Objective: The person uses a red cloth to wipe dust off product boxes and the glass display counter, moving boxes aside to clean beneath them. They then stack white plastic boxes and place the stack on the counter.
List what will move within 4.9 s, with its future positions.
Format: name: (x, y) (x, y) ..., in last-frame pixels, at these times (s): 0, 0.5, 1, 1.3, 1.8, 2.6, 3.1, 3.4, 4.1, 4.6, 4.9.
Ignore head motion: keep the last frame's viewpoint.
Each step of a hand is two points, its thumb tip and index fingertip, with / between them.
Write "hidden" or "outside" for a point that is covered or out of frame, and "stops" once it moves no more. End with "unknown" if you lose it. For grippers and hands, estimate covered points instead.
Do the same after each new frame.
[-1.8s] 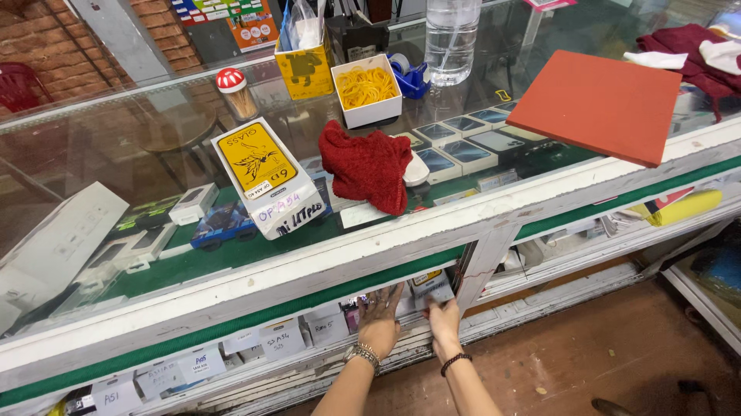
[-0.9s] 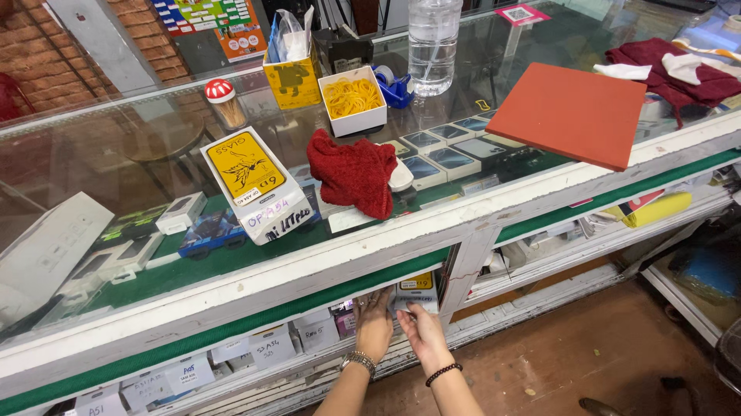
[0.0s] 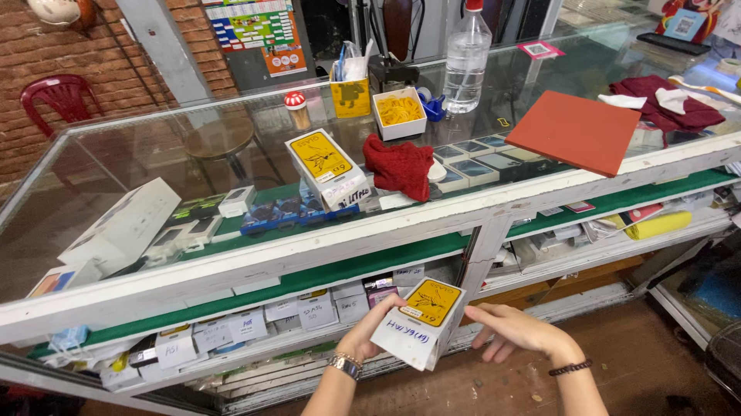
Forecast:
white and yellow box labeled HW Y9: (421, 320) (271, 258) (296, 194) stops
stack of white and yellow boxes labeled F11 pro: hidden hidden hidden hidden hidden (426, 301) (431, 309) (421, 318) (177, 370) (239, 204) (234, 197)
left hand: (404, 302)/(417, 313) (246, 247)/(269, 246) (272, 242)/(247, 223) (380, 314)/(369, 294) (391, 284)/(386, 288) (411, 284)/(400, 295) (423, 306)/(424, 320) (411, 309)/(410, 327) (178, 311)/(174, 355) (223, 197)/(240, 206) (220, 313)/(197, 315)
right hand: (472, 303)/(470, 318) (310, 223)/(313, 236) (382, 236)/(371, 252) (426, 296)/(429, 306) (419, 264)/(426, 266) (430, 290)/(445, 302) (437, 297)/(447, 295) (430, 303)/(439, 317) (217, 311)/(234, 338) (257, 183)/(270, 181) (351, 258)/(342, 274)

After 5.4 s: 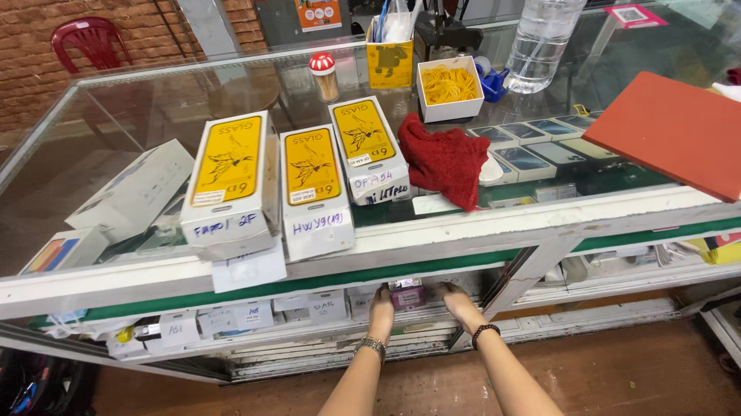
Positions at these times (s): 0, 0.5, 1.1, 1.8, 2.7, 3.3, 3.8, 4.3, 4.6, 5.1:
stack of black boxes with pink label: (406, 294) (416, 294) (421, 304) (387, 353) (118, 345) (181, 182) (161, 198) stops
red cloth: (443, 161) (443, 161) (443, 161) (443, 161) (443, 161) (443, 161) (437, 151) (496, 238) (449, 317) (440, 292)
left hand: (384, 288)/(389, 286) (385, 275)/(393, 276) (396, 279)/(402, 281) (389, 346)/(395, 342) (179, 352)/(159, 347) (181, 193)/(176, 181) (382, 279)/(380, 249) (435, 287)/(435, 285) (410, 292)/(419, 298) (414, 294)/(405, 282)
right hand: (436, 284)/(435, 279) (419, 259)/(422, 261) (422, 270)/(419, 271) (407, 326)/(404, 330) (203, 302)/(199, 289) (166, 228)/(217, 176) (412, 177)/(430, 147) (493, 257)/(518, 242) (443, 302)/(452, 291) (440, 272)/(452, 260)

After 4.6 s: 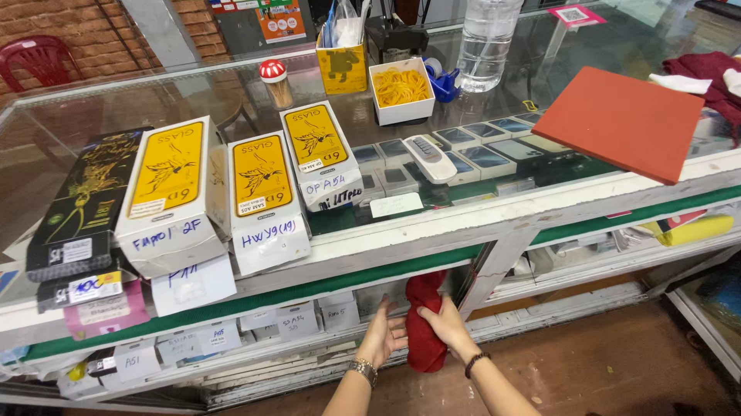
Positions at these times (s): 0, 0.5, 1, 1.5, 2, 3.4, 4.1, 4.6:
stack of white and yellow boxes labeled Reno4: (338, 312) (338, 312) (338, 312) (338, 312) (338, 312) (360, 316) (369, 322) (336, 368)
red cloth: (425, 320) (417, 296) (429, 295) (371, 331) (392, 343) (393, 376) (408, 380) (434, 397)
left hand: (385, 298)/(396, 303) (390, 300)/(381, 289) (357, 301)/(363, 302) (349, 305)/(358, 302) (343, 322)/(351, 313) (337, 303)/(349, 307) (364, 319)/(376, 328) (354, 370)/(373, 353)
right hand: (418, 305)/(427, 294) (415, 275)/(426, 262) (405, 283)/(406, 280) (386, 339)/(375, 328) (400, 337)/(390, 321) (387, 334)/(388, 335) (392, 326)/(389, 337) (383, 352)/(389, 365)

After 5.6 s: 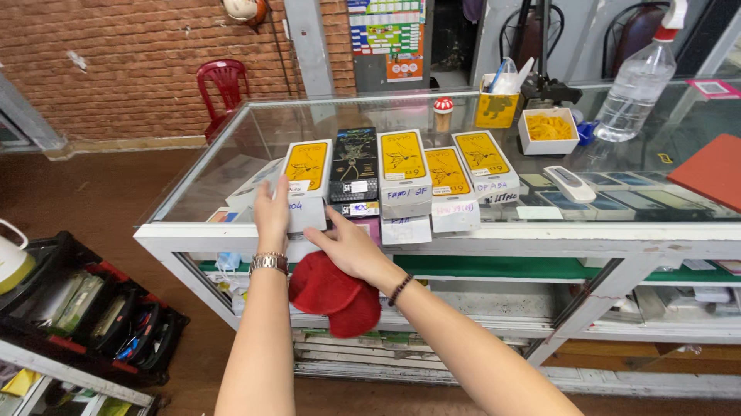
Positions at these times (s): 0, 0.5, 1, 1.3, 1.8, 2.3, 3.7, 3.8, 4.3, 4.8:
stack of white and yellow boxes labeled OP A54: (485, 165) (485, 165) (485, 165) (485, 165) (485, 165) (485, 165) (485, 165) (485, 165) (485, 165) (494, 179)
red cloth: (333, 296) (487, 345) (515, 322) (519, 303) (445, 360) (485, 321) (483, 344) (502, 329) (575, 264) (549, 212)
left hand: (281, 170)/(264, 174) (481, 304)/(484, 299) (482, 324)/(475, 321) (465, 311)/(453, 298) (442, 296)/(437, 291) (454, 308)/(451, 305) (469, 293)/(470, 291) (477, 291)/(480, 291) (486, 218)/(480, 208) (499, 211)/(506, 216)
right hand: (310, 230)/(329, 217) (504, 316)/(487, 319) (497, 312)/(526, 295) (481, 303)/(503, 290) (436, 342)/(437, 319) (492, 322)/(501, 307) (489, 316)/(494, 317) (514, 301)/(512, 304) (615, 230)/(598, 225) (556, 191)/(561, 180)

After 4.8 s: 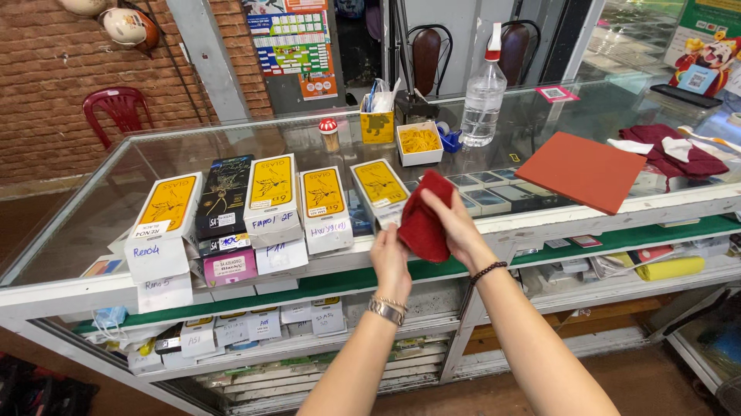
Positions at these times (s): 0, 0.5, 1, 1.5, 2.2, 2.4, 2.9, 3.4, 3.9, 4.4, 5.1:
stack of white and yellow boxes labeled OP A54: (381, 192) (400, 233) (465, 295) (450, 328) (414, 316) (397, 309) (403, 317) (408, 316) (422, 352) (425, 379) (438, 354)
red cloth: (426, 217) (454, 246) (496, 259) (474, 313) (454, 328) (433, 320) (447, 321) (447, 309) (421, 301) (417, 321) (469, 325)
left hand: (391, 221)/(399, 224) (395, 230)/(407, 230) (450, 288)/(457, 288) (441, 316)/(457, 319) (425, 321)/(427, 319) (409, 313)/(424, 311) (396, 310)/(410, 310) (399, 310)/(410, 313) (417, 331)/(405, 319) (419, 340)/(421, 322) (425, 341)/(433, 342)
right hand: (426, 198)/(433, 186) (449, 244)/(456, 218) (486, 256)/(489, 228) (470, 316)/(472, 297) (454, 323)/(456, 305) (444, 334)/(446, 314) (451, 315)/(458, 305) (441, 297)/(445, 284) (407, 309)/(406, 280) (412, 304)/(418, 288) (456, 308)/(456, 297)

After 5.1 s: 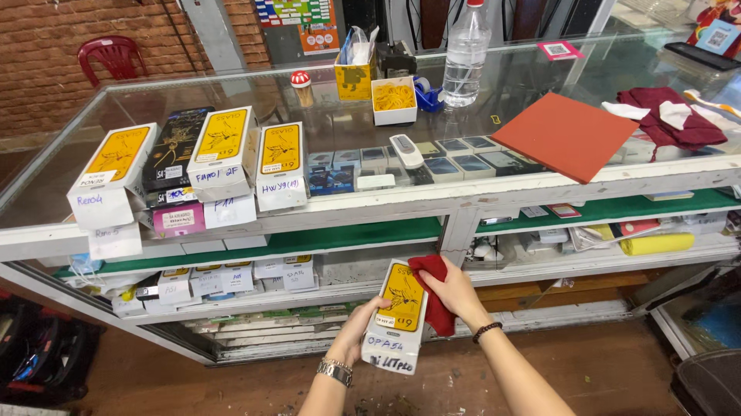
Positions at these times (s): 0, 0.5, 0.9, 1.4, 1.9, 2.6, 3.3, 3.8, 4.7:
white and yellow box labeled HW Y9: (281, 164) (281, 164) (281, 164) (281, 164) (281, 164) (281, 164) (281, 164) (281, 164) (343, 209)
stack of white and yellow boxes labeled OP A54: (397, 314) (382, 279) (396, 308) (409, 266) (422, 266) (420, 263) (421, 256) stops
red cloth: (434, 289) (459, 160) stops
left hand: (387, 301)/(398, 303) (369, 279)/(362, 279) (385, 308)/(372, 307) (402, 269)/(390, 261) (412, 260)/(410, 263) (409, 260)/(405, 265) (388, 266)/(389, 265) (280, 206)/(289, 211) (336, 205)/(347, 201)
right hand: (420, 272)/(423, 262) (429, 171)/(447, 135) (410, 329)/(416, 309) (427, 287)/(429, 285) (418, 300)/(412, 298) (407, 287)/(421, 274) (401, 274)/(406, 266) (349, 220)/(340, 229) (404, 195)/(412, 190)

